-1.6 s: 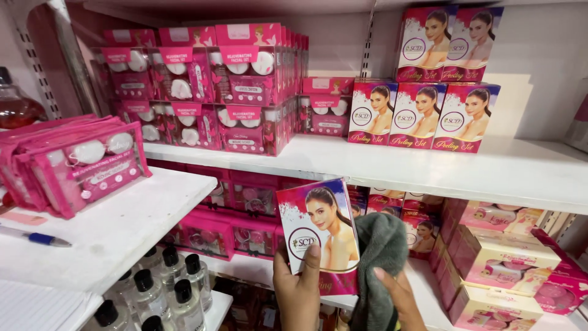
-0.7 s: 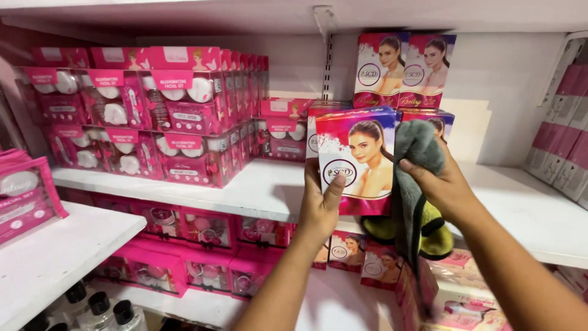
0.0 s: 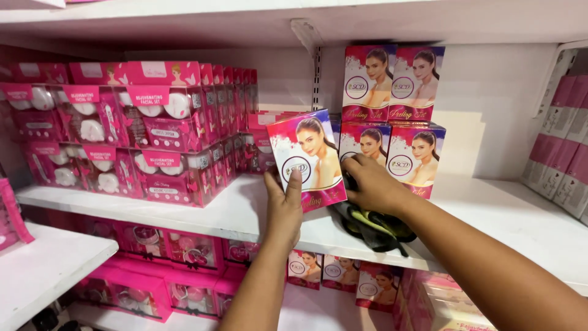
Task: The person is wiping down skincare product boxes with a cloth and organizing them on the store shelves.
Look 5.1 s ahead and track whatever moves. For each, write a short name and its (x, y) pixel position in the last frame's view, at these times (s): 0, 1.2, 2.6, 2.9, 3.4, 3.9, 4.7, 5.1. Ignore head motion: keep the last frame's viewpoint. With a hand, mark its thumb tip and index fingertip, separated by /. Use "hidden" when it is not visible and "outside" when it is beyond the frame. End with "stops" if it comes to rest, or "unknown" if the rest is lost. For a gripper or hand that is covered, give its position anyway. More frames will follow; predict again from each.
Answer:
gray and yellow cloth: (372, 223) (383, 205) (383, 205) (383, 205) (383, 205) (383, 205) (361, 213) (360, 219)
SCD Peeling Set box: (308, 162) (450, 79) (439, 79) (439, 80) (437, 81) (451, 74) (433, 83) (433, 83)
left hand: (295, 170)/(269, 167) (421, 127)/(399, 76) (418, 157)/(415, 108) (419, 156)/(415, 108) (420, 159)/(411, 111) (423, 148)/(415, 107) (328, 195)/(334, 174) (300, 226)/(300, 212)
right hand: (348, 193)/(346, 170) (447, 100)/(467, 85) (446, 104)/(453, 89) (447, 106)/(442, 104) (442, 109)/(443, 107) (425, 121)/(463, 71) (361, 234)/(340, 162) (335, 252)/(325, 182)

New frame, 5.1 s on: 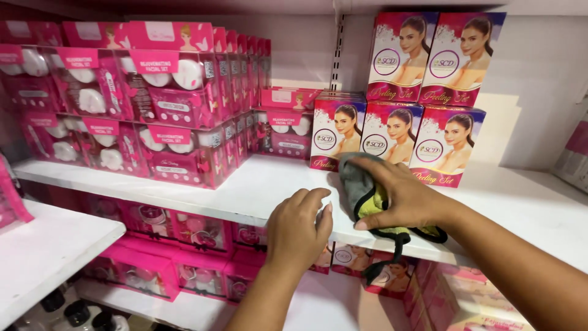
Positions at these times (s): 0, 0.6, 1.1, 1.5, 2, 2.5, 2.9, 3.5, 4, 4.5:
gray and yellow cloth: (377, 202) (381, 239) (361, 304) (359, 311) (337, 285) (329, 286) (325, 292) outside (313, 247) (206, 265)
SCD Peeling Set box: (323, 257) (323, 257) (323, 257) (323, 257) (309, 252) (307, 266) (303, 285) (270, 318) outside outside
left hand: (327, 206)/(327, 193) (305, 216)/(308, 208) (310, 293)/(315, 260) (314, 309)/(307, 267) (317, 312)/(308, 269) (311, 312)/(305, 269) (305, 317)/(285, 265) outside/(280, 305) outside/(210, 299) outside/(189, 310)
right hand: (358, 232)/(348, 166) (369, 289)/(377, 246) (348, 303)/(350, 264) (336, 281)/(327, 232) (322, 283)/(324, 235) (324, 282)/(326, 242) (325, 301)/(322, 258) outside/(303, 267) (313, 226)/(306, 187) outside/(150, 298)

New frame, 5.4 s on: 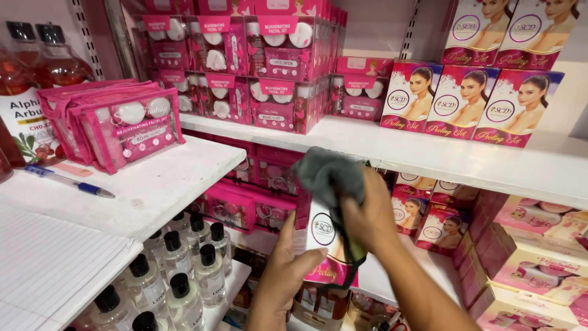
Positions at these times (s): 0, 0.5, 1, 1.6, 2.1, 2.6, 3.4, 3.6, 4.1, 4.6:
gray and yellow cloth: (333, 188) (356, 186) (380, 230) (415, 214) (374, 270) (419, 180) (472, 107) (517, 87) outside outside
SCD Peeling Set box: (326, 234) (329, 240) (338, 193) (355, 198) (347, 222) (376, 221) (419, 124) (452, 108) (458, 94) (533, 42)
left hand: (320, 250)/(304, 208) (320, 269)/(317, 213) (322, 213)/(315, 196) (369, 231)/(329, 205) (338, 221)/(317, 194) (359, 218)/(357, 209) (424, 150)/(367, 112) (452, 130)/(409, 98) (455, 108)/(418, 89) (521, 61)/(479, 31)
right hand: (348, 201)/(345, 168) (350, 180)/(340, 170) (384, 200)/(359, 194) (419, 210)/(401, 195) (390, 223)/(363, 218) (439, 174)/(415, 161) (465, 99)/(433, 102) (512, 59)/(477, 57) outside (540, 52)/(548, 17)

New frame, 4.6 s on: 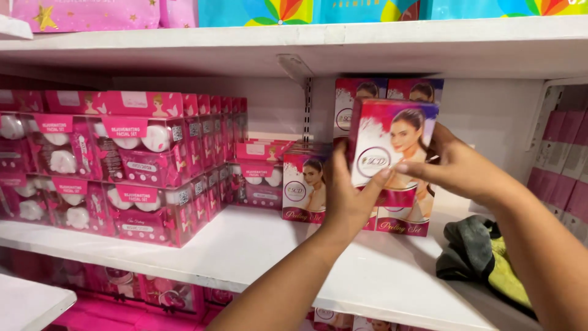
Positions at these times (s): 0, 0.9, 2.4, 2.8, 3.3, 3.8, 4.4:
gray and yellow cloth: (482, 257) (482, 257) (482, 257) (482, 257) (482, 257) (491, 287) outside
SCD Peeling Set box: (393, 154) (435, 126) (427, 124) (428, 122) (414, 134) stops
left hand: (386, 172)/(345, 140) (401, 191)/(389, 150) (398, 196)/(400, 160) (395, 198)/(402, 159) (384, 199)/(388, 163) (330, 280)/(335, 253) outside/(322, 297)
right hand: (403, 163)/(406, 127) (440, 128)/(466, 108) (436, 150)/(445, 129) (434, 151)/(442, 132) (436, 145)/(476, 131) (457, 244)/(468, 243) outside/(429, 304)

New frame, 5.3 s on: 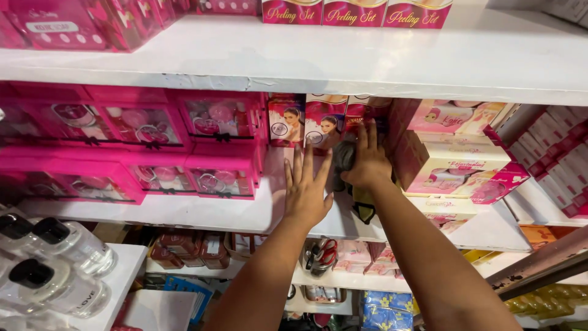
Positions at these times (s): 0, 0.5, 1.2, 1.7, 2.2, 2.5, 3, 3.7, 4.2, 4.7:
gray and yellow cloth: (354, 179) (355, 175) (342, 189) (377, 191) (280, 177) (318, 144) (302, 143) (343, 195) (318, 179) (309, 214)
SCD Peeling Set box: (366, 136) (366, 140) (349, 162) (317, 175) (302, 168) (308, 190) (298, 200) (290, 164) (295, 171) (286, 170)
left hand: (332, 197)/(330, 149) (330, 194)/(323, 149) (310, 183)/(293, 155) (304, 221)/(307, 172) (282, 191)/(268, 165) (297, 218)/(285, 176) (282, 217)/(275, 176) (264, 194)/(259, 165) (296, 213)/(265, 174) (278, 194)/(263, 179)
right hand: (343, 180)/(363, 121) (346, 174)/(359, 132) (333, 183)/(342, 142) (358, 182)/(323, 135) (274, 204)/(286, 157) (310, 153)/(327, 120) (287, 158)/(310, 112) (337, 192)/(327, 173) (308, 164)/(331, 143) (292, 226)/(336, 200)

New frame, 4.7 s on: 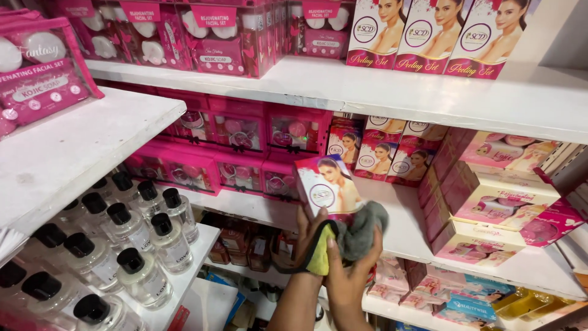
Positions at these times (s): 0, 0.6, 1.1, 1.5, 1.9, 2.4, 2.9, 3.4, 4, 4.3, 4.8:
gray and yellow cloth: (345, 237) (370, 228) (399, 185) (383, 211) (380, 207) stops
SCD Peeling Set box: (329, 193) (341, 189) (320, 196) (333, 200) (403, 164) (470, 28) (443, 19) (478, 23) (505, 30) (513, 30) (512, 31)
left hand: (322, 211)/(308, 197) (337, 217)/(324, 191) (309, 217)/(298, 190) (325, 225)/(308, 189) (380, 177)/(350, 132) (432, 67)/outside (417, 50)/outside (448, 56)/outside (460, 55)/(471, 7) (463, 52)/(482, 5) (462, 57)/outside
right hand: (332, 241)/(375, 224) (367, 214)/(389, 197) (393, 173)/(427, 164) (384, 199)/(383, 189) (410, 183)/(438, 128) (480, 52)/outside (442, 44)/(471, 10) (480, 43)/outside (506, 50)/(555, 10) (510, 49)/(536, 23) (503, 54)/(531, 45)

